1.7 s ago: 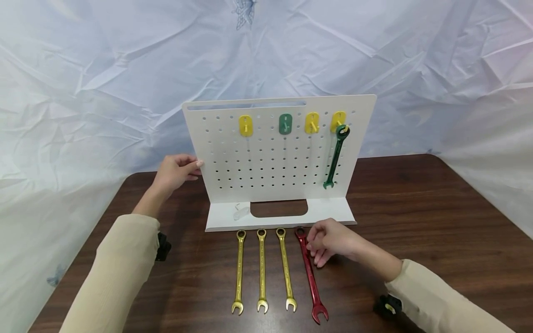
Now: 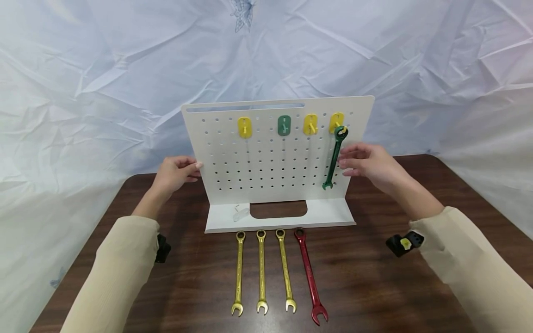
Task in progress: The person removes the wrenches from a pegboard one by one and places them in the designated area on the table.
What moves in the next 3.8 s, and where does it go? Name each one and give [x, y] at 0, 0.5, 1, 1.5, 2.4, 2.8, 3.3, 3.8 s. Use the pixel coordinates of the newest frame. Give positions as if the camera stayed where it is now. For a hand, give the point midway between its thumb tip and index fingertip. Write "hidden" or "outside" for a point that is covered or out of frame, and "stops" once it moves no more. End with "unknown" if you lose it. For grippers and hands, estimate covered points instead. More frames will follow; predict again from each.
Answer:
green wrench: [335, 158] [335, 158] [338, 166] [344, 173] [352, 174] [350, 209] [343, 261] [339, 269]
right hand: [343, 156] [338, 156] [340, 159] [346, 161] [356, 155] [352, 193] [339, 243] [335, 253]

